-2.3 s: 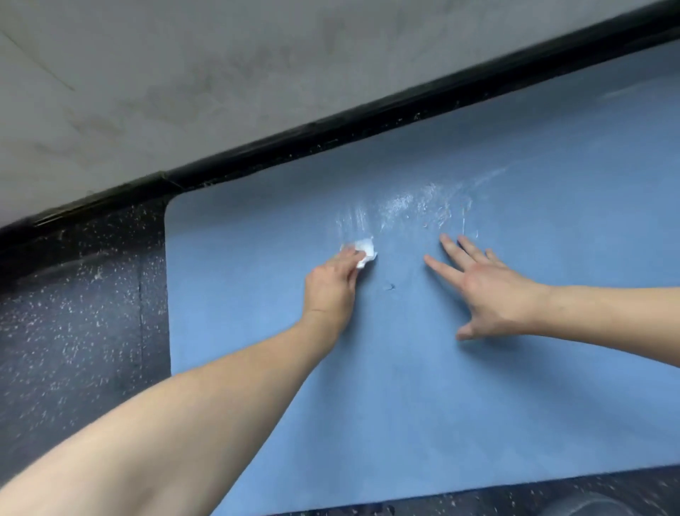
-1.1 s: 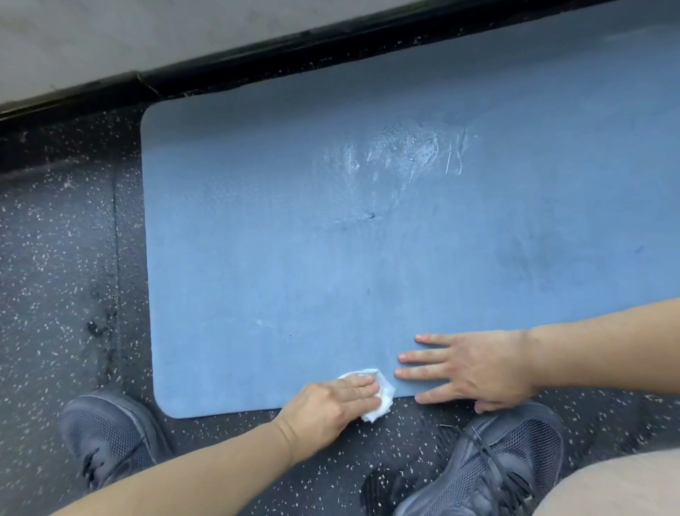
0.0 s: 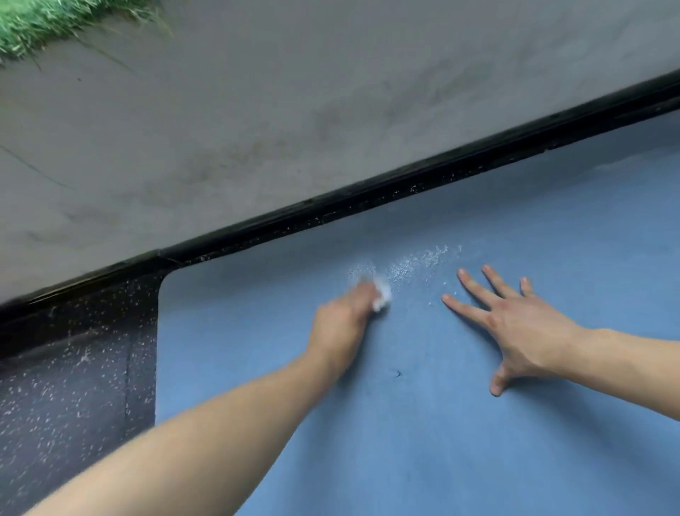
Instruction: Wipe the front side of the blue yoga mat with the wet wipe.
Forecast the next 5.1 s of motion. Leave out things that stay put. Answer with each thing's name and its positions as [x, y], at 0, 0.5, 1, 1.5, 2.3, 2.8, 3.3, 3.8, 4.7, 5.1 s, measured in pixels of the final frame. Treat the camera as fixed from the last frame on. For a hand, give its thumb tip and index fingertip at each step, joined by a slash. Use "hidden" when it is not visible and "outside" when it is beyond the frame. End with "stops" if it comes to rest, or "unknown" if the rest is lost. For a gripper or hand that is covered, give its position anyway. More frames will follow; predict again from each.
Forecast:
crumpled white wet wipe: [380, 294] [394, 334] [420, 444] outside [365, 229] [398, 303] [447, 377] [466, 456] [341, 255] [405, 234]
left hand: [371, 303]/[376, 301] [383, 348]/[397, 336] [404, 459]/[417, 441] outside [361, 236]/[370, 230] [392, 297]/[400, 294] [442, 391]/[442, 394] [457, 467]/[450, 466] [337, 255]/[336, 272] [400, 241]/[404, 246]
right hand: [486, 395]/[444, 285] [465, 445]/[438, 329] outside/[446, 435] outside [476, 371]/[449, 274] [475, 373]/[445, 273] [479, 374]/[445, 275] [494, 510]/[467, 360] [521, 417]/[496, 293] [526, 414]/[496, 295]

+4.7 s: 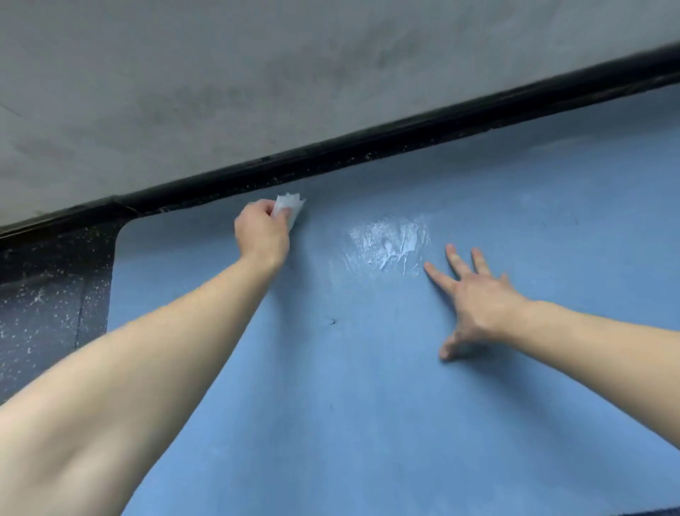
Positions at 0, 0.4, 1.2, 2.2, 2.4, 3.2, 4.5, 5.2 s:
crumpled white wet wipe: [288, 209] [352, 195] [409, 370] [391, 346] [326, 183] [383, 227] [442, 373] [429, 239]
left hand: [283, 208]/[282, 224] [347, 202]/[351, 207] [401, 374]/[404, 373] [379, 344]/[380, 345] [321, 183]/[325, 203] [377, 233]/[384, 231] [430, 376]/[438, 376] [416, 245]/[424, 244]
right hand: [429, 355]/[423, 250] [437, 356]/[425, 253] [419, 443]/[428, 331] [450, 391]/[433, 337] [458, 347]/[455, 253] [444, 398]/[459, 292] [472, 388]/[471, 305] [470, 332]/[460, 229]

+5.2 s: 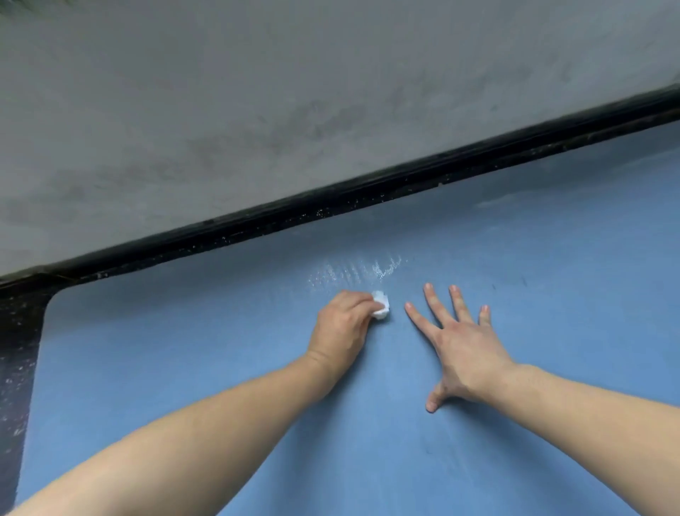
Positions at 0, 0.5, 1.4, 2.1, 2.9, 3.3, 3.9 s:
crumpled white wet wipe: [380, 304] [387, 363] outside [292, 249] [404, 312] [455, 427] outside
left hand: [367, 312]/[375, 309] [375, 370]/[384, 365] outside [291, 234]/[298, 250] [378, 321]/[396, 310] [430, 439]/[452, 426] outside
right hand: [424, 409]/[410, 295] [427, 409]/[411, 298] outside/[433, 505] [486, 410]/[445, 296] [489, 411]/[451, 294] [487, 424]/[450, 301] outside/[451, 387]

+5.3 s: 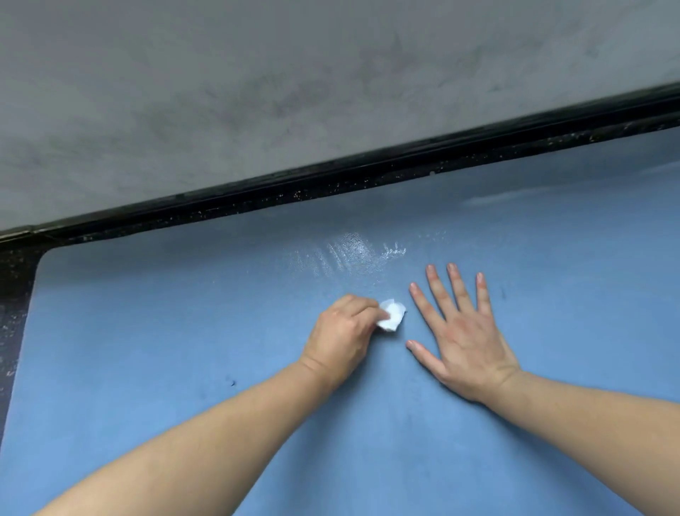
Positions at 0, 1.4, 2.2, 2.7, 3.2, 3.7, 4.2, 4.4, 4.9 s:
crumpled white wet wipe: [391, 315] [396, 433] [417, 310] [450, 479] outside [386, 396] [387, 184] [444, 287] [409, 238]
left hand: [371, 323]/[383, 321] [379, 445]/[388, 438] [391, 317]/[408, 316] [424, 479]/[445, 478] outside [386, 407]/[389, 409] [374, 201]/[391, 196] [422, 298]/[441, 289] [391, 253]/[403, 243]
right hand: [411, 338]/[418, 284] [438, 326]/[434, 282] [437, 322]/[435, 279] [458, 339]/[432, 284] [477, 398]/[455, 317] [487, 411]/[491, 289] [520, 383]/[526, 262] [523, 381]/[522, 261] [521, 386]/[519, 262]

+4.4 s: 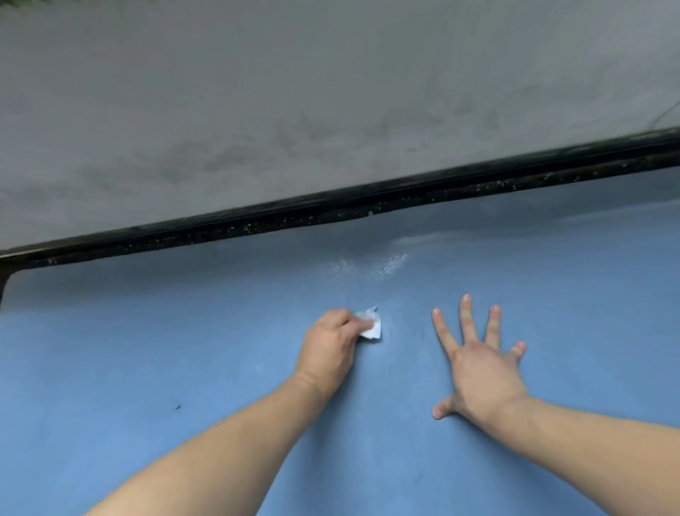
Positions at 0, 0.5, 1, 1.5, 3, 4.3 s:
crumpled white wet wipe: [370, 325] [343, 277] [375, 384] outside [401, 354] [405, 249]
left hand: [350, 334]/[367, 326] [326, 290]/[337, 281] [352, 386]/[372, 389] outside [384, 364]/[398, 359] [386, 265]/[404, 256]
right hand: [427, 416]/[437, 305] [422, 421]/[433, 306] [425, 424]/[434, 307] outside/[421, 436] [436, 507]/[464, 391] [478, 461]/[507, 355]

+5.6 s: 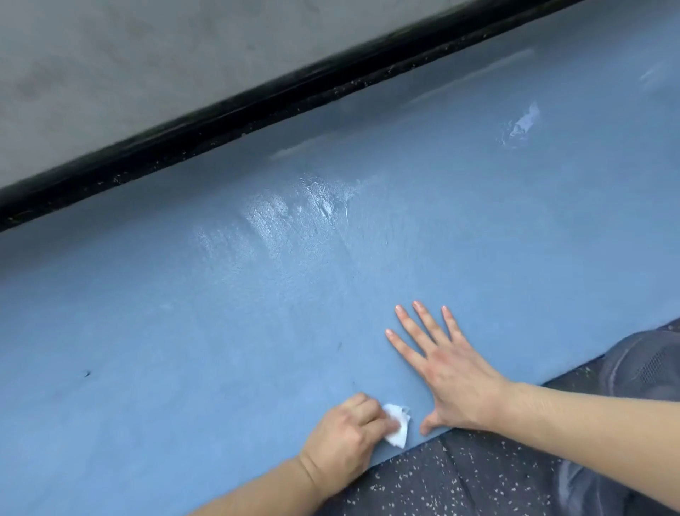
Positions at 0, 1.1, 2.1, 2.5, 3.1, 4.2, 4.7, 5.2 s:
crumpled white wet wipe: [396, 425] [345, 223] [430, 395] [436, 415] [274, 118] [367, 214] [405, 289] [444, 378]
left hand: [378, 429]/[397, 429] [328, 236]/[343, 230] [414, 395]/[431, 396] [415, 413]/[434, 414] [267, 128]/[274, 117] [349, 231]/[363, 215] [386, 299]/[403, 290] [429, 382]/[444, 379]
right hand: [419, 436]/[392, 325] [410, 293]/[417, 200] [426, 312]/[414, 233] [467, 394]/[412, 315] [440, 274]/[418, 189] [443, 277]/[418, 188] [444, 281]/[417, 191] [443, 286]/[419, 195]

